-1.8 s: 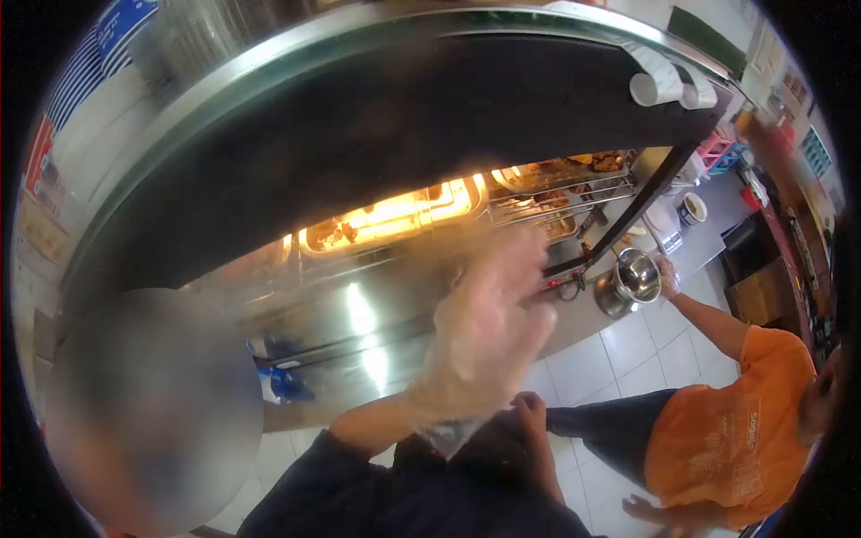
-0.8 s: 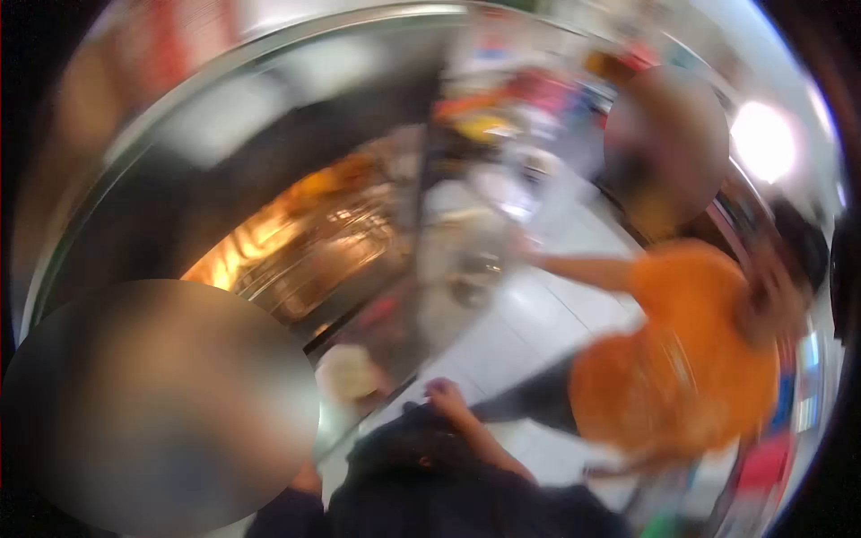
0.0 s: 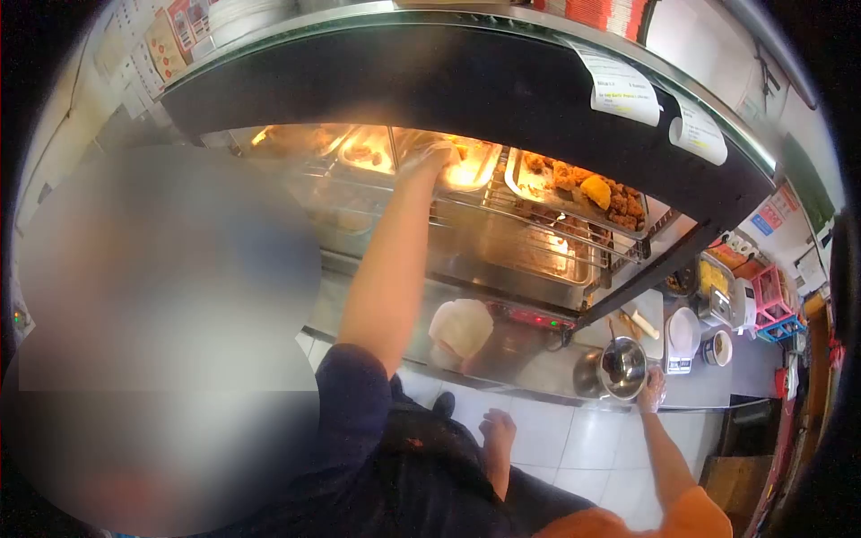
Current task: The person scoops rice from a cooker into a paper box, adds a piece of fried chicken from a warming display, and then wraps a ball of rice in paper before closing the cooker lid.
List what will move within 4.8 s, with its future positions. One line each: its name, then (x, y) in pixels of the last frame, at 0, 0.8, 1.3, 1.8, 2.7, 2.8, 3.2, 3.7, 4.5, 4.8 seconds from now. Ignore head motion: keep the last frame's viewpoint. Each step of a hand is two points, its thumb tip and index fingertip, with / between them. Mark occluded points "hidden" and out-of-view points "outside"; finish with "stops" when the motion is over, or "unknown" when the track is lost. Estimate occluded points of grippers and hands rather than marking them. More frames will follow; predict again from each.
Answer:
piece of fried chicken: (453, 153) (477, 176) (478, 185) (451, 334) hidden hidden hidden hidden hidden hidden
left hand: (442, 141)/(433, 120) (484, 175)/(479, 169) (471, 176)/(482, 172) (446, 345)/(449, 329) (145, 371)/(177, 366) (134, 361)/(164, 355) (97, 339)/(117, 332) (69, 341)/(78, 327) (56, 327)/(62, 319) (52, 316)/(58, 307)
right hand: (493, 413)/(491, 409) (478, 412)/(477, 409) (485, 405)/(483, 403) (477, 397)/(471, 405) (188, 366)/(189, 358) (168, 355)/(169, 343) (119, 330)/(119, 328) (93, 328)/(93, 328) (66, 315)/(66, 315) (64, 307)/(64, 307)

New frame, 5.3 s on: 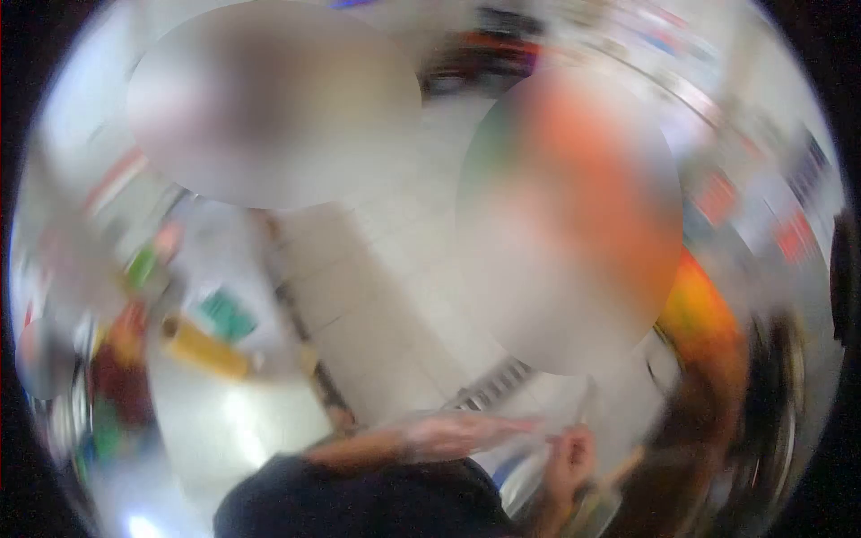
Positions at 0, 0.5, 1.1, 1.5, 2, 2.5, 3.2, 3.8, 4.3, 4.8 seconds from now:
black and white marker pen: hidden hidden hidden hidden hidden hidden hidden (62, 427) (72, 410) (77, 368)
left hand: (478, 426)/(522, 427) (475, 180)/(507, 181) (424, 123)/(434, 115) (408, 216)/(392, 208) (431, 421)/(411, 438) outside outside outside (75, 446)/(75, 444) (78, 438)/(79, 436)
right hand: (556, 436)/(559, 434) (514, 227)/(516, 221) (445, 140)/(436, 142) (389, 187)/(377, 187) (445, 342)/(420, 348) outside outside (87, 455)/(87, 455) (80, 399)/(80, 400) (85, 366)/(86, 362)

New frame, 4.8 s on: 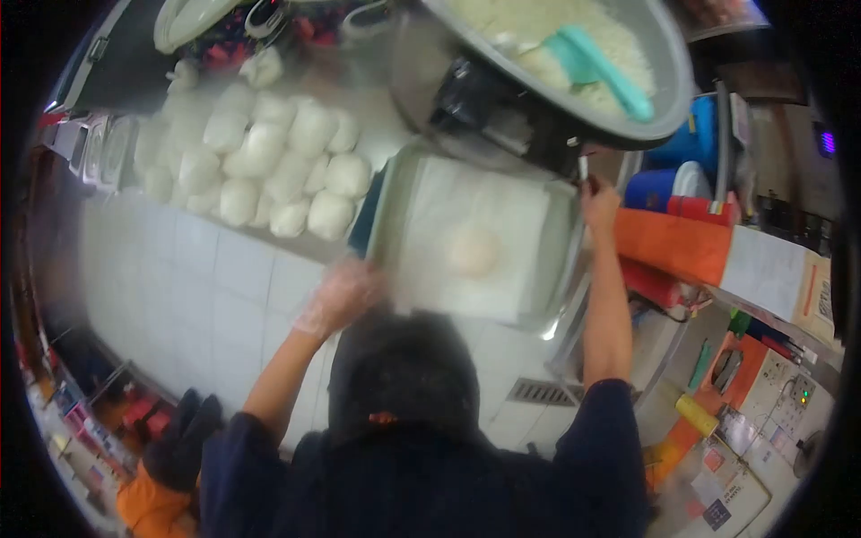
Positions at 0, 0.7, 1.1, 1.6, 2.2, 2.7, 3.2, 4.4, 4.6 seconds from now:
ball of rice: (472, 250) (472, 250) (472, 250) (472, 250) (472, 250) (472, 250) (472, 272) (465, 259) (463, 259)
white wrapping paper sheet: (472, 242) (472, 244) (472, 244) (472, 245) (471, 244) (472, 247) (469, 269) stops
left hand: (378, 292)/(383, 282) (394, 305)/(394, 300) (391, 303)/(391, 301) (359, 298)/(359, 293) (365, 290)/(368, 279) (408, 280)/(418, 267) (416, 292)/(424, 289) (454, 319)/(476, 292) (456, 313)/(475, 288)
right hand: (589, 181)/(594, 173) (482, 313)/(478, 304) (491, 311)/(489, 305) (412, 316)/(414, 305) (415, 299)/(415, 295) (481, 306)/(485, 293) (519, 316)/(521, 311) (515, 220)/(519, 204) (513, 237)/(516, 228)

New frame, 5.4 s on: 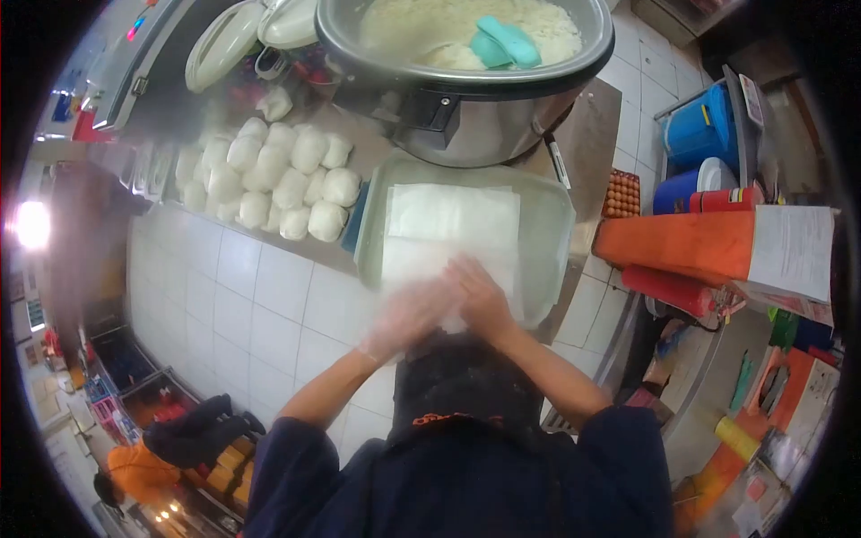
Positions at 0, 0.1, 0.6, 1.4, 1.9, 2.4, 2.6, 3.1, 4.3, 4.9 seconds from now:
ball of rice: (448, 273) (446, 267) (439, 252) (447, 272) (398, 296) (324, 305) hidden hidden hidden hidden
white wrapping paper sheet: (449, 280) (447, 278) (441, 264) (446, 279) (390, 302) (309, 306) hidden hidden hidden hidden
teal rice scoop: (504, 44) (504, 44) (504, 44) (504, 44) (504, 44) (504, 44) (504, 44) outside (151, 210) hidden
white rice paddle: (423, 48) (423, 48) (423, 48) (423, 48) (423, 48) (423, 48) (423, 48) hidden (213, 135) hidden
left hand: (437, 309)/(452, 291) (421, 295)/(435, 275) (429, 242)/(421, 234) (420, 279)/(424, 257) (382, 302)/(375, 274) (323, 329)/(319, 293) (330, 235)/(310, 204) (323, 34)/(317, 31) (207, 199)/(228, 206) unknown
right hand: (462, 291)/(453, 270) (474, 294)/(467, 273) (471, 245)/(474, 242) (466, 283)/(450, 268) (408, 310)/(409, 291) (300, 282)/(290, 261) (298, 244)/(305, 224) (517, 4)/(518, 1) unknown

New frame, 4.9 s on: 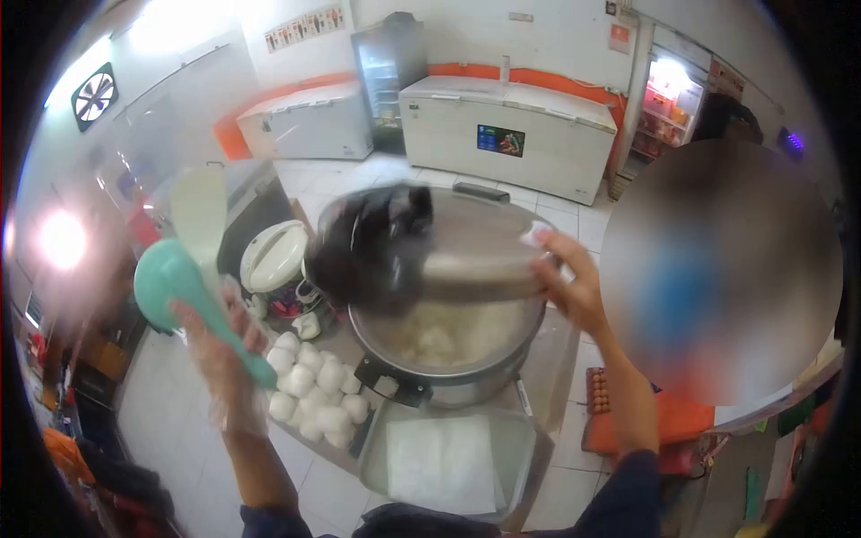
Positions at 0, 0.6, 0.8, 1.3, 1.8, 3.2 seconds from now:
teal rice scoop: (186, 299) (444, 248) (440, 245) outside hidden hidden
white rice paddle: (200, 222) (430, 233) (474, 238) hidden hidden hidden
round rice cooker lid: (437, 249) (458, 285) (458, 285) (458, 285) (458, 285) hidden
left hand: (179, 298)/(232, 291) (409, 265)/(401, 248) (397, 268)/(392, 249) outside unknown
right hand: (542, 280)/(534, 254) (606, 468)/(619, 453) outside outside unknown

